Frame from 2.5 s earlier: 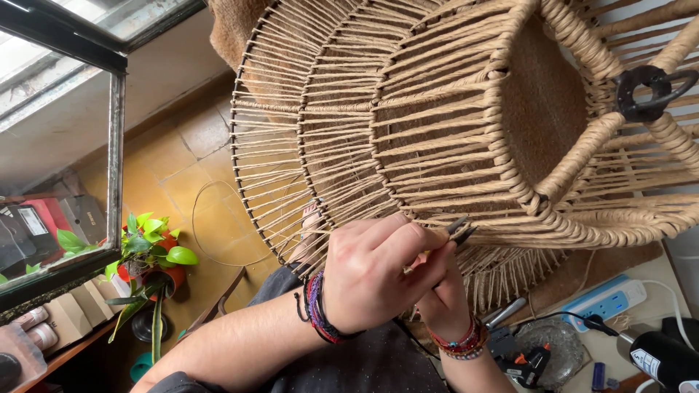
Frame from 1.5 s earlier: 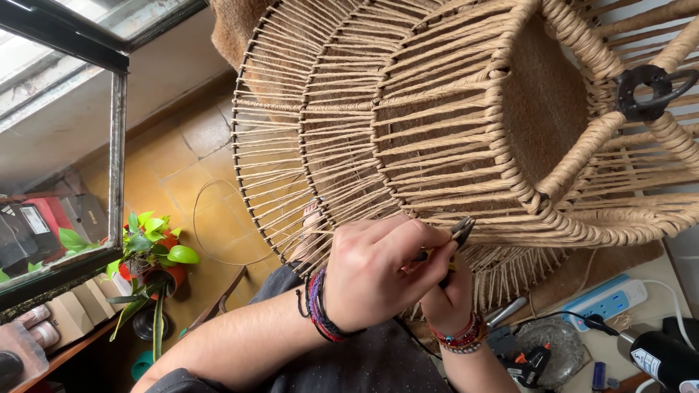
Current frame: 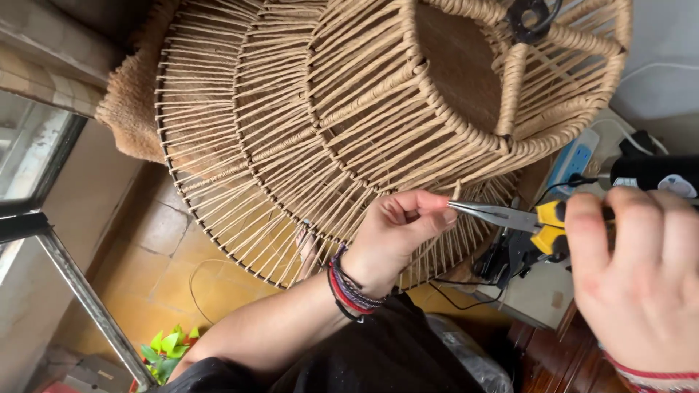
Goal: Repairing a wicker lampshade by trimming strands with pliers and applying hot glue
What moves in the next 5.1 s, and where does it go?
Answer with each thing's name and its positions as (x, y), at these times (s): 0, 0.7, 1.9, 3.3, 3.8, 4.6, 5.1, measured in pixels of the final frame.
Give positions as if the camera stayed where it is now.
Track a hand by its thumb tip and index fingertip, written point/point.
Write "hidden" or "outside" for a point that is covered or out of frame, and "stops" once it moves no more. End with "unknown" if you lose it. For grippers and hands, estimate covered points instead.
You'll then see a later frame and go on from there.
yellow-handled needle-nose pliers: (541, 224) (525, 237) (520, 236) (498, 264) (586, 317) (546, 296) (568, 298)
left hand: (450, 219)/(452, 206) (448, 216)/(449, 209) (451, 218)/(448, 210) (449, 212)/(437, 208) (657, 327)/(677, 307) (553, 287)/(551, 283) (510, 263)/(509, 263)
right hand: (604, 204)/(590, 198) (569, 267)/(545, 230) (567, 235)/(572, 233) (508, 285)/(507, 257) (572, 332)/(582, 311) (531, 312)/(545, 305) (513, 284)/(516, 272)

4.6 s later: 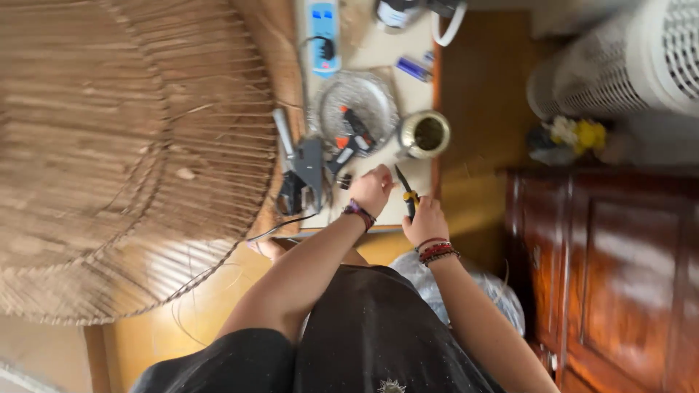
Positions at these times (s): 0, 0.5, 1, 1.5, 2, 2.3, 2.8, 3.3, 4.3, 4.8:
black-handled scissors: hidden hidden hidden (256, 219) (237, 273) (272, 270) (321, 292) (320, 281) (306, 284) (226, 382)
small piece of tan paper cord: hidden (257, 201) (181, 243) (110, 273) (145, 273) (172, 272) (234, 271) (257, 270) (231, 314) outside
left hand: (393, 185)/(388, 181) (246, 199)/(248, 200) (176, 243)/(175, 237) (122, 287)/(112, 286) (206, 292)/(213, 278) (258, 281)/(253, 261) (232, 297)/(183, 219) (252, 287)/(206, 217) (228, 330)/(186, 268) outside/(127, 363)
right hand: (407, 219)/(421, 203) (317, 210)/(313, 196) (279, 199)/(293, 199) (287, 250)/(287, 265) (303, 287)/(303, 299) (318, 302)/(274, 274) (335, 385)/(321, 292) (320, 357)/(316, 276) (302, 334)/(306, 309) outside/(230, 387)

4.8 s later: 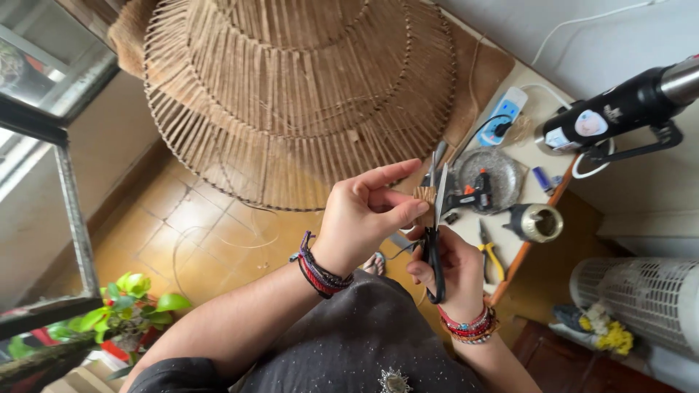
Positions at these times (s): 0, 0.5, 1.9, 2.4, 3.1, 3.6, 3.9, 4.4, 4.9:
black-handled scissors: (433, 227) (362, 244) hidden hidden hidden hidden hidden (471, 232) (471, 232)
black and orange hot glue gun: (479, 192) (479, 192) (484, 186) (483, 189) (497, 202) (499, 187) (490, 175) (523, 164) (507, 182)
small piece of tan paper cord: (424, 203) (339, 224) (458, 183) (450, 169) (472, 173) (494, 176) (512, 179) (444, 139) (434, 130)
left hand: (425, 208)/(418, 166) (339, 228)/(341, 185) (459, 179)/(460, 179) (448, 169)/(449, 169) (418, 206)/(419, 204) (494, 184)/(505, 185) (511, 172)/(520, 173) (443, 142)/(435, 131) (423, 127)/(440, 120)
right hand: (404, 263)/(412, 240) (323, 269)/(334, 256) (454, 186)/(454, 211) (466, 199)/(484, 199) (486, 208)/(483, 208) (487, 205)/(492, 198) (474, 200)/(481, 189) (501, 178)/(491, 183) (488, 196)/(491, 180)

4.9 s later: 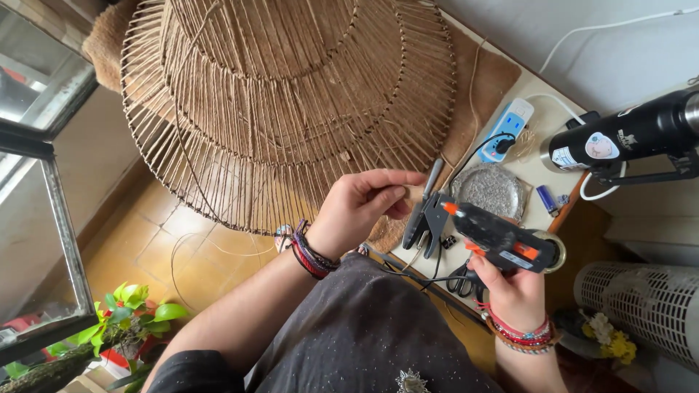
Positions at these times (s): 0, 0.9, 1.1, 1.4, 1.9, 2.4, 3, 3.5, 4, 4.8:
black and orange hot glue gun: (498, 238) (496, 243) (497, 244) (498, 243) (498, 244) (492, 243) (491, 222) (479, 212) (470, 195) (470, 195)
small piece of tan paper cord: (414, 193) (437, 202) (438, 202) (439, 204) (440, 204) (437, 197) (437, 188) (419, 182) (231, 85) outside
left hand: (402, 190)/(421, 181) (436, 203)/(412, 210) (434, 203)/(414, 210) (433, 203)/(416, 212) (436, 206)/(419, 213) (429, 199)/(417, 205) (429, 188)/(423, 188) (414, 182)/(414, 180) (218, 80)/(223, 78) outside
right hand: (475, 255)/(480, 235) (475, 252)/(492, 233) (476, 251)/(491, 235) (476, 251)/(490, 236) (474, 251)/(490, 238) (468, 252)/(485, 241) (463, 230)/(465, 230) (476, 213)/(466, 214) (444, 199)/(455, 190) (190, 52)/(191, 70)

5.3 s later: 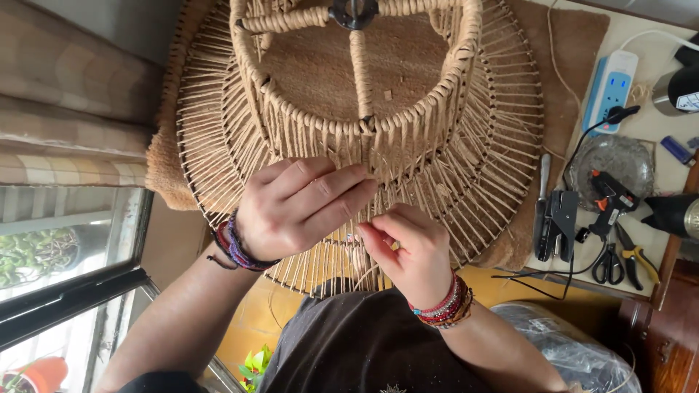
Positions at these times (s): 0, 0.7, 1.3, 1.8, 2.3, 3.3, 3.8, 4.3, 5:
left hand: (363, 197)/(365, 191) (362, 188)/(373, 184) (369, 193)/(371, 186) (394, 204)/(391, 200) (387, 185)/(410, 189) (388, 185)/(387, 189) (371, 183)/(407, 189) (328, 232)/(323, 240) (549, 288)/(554, 287)
right hand: (362, 221)/(368, 230) (363, 226)/(375, 234) (364, 226)/(376, 233) (369, 228)/(371, 224) (368, 227)/(384, 240) (366, 227)/(380, 236) (368, 224)/(378, 230) (362, 221)/(365, 232) (536, 280)/(542, 262)

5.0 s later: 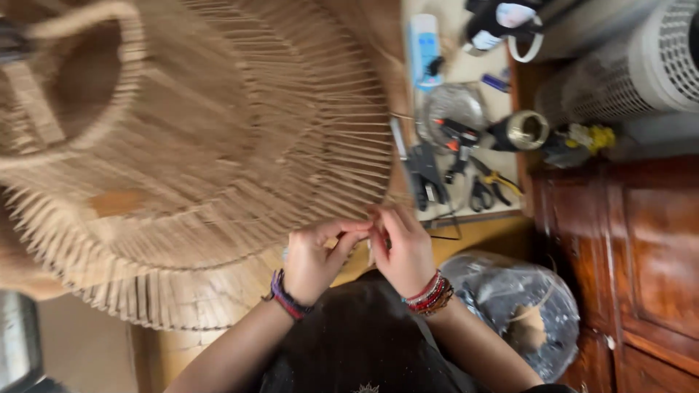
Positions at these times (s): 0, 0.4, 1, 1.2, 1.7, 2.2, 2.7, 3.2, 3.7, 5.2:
black-handled scissors: (479, 186) (479, 186) (476, 190) (489, 198) (334, 218) (280, 208) (238, 179) (190, 140) (186, 143) (224, 248)
small piece of tan paper cord: (116, 203) (116, 203) (116, 203) (116, 203) (116, 203) (116, 203) (119, 201) (136, 188) (135, 185) (149, 183)
left hand: (366, 228)/(370, 225) (473, 186)/(473, 192) (476, 187)/(484, 183) (468, 189)/(475, 183) (211, 237)/(204, 228) (126, 215)/(108, 196) (118, 223)/(113, 197) (134, 206)/(130, 185) (134, 201)/(134, 180) (153, 209)/(142, 184)
right hand: (372, 226)/(367, 208) (478, 205)/(481, 189) (474, 203)/(483, 195) (485, 220)/(495, 211) (339, 250)/(338, 219) (295, 239)/(291, 209) (243, 220)/(236, 185) (157, 182)/(182, 148) (157, 181)/(185, 148) (226, 280)/(222, 268)

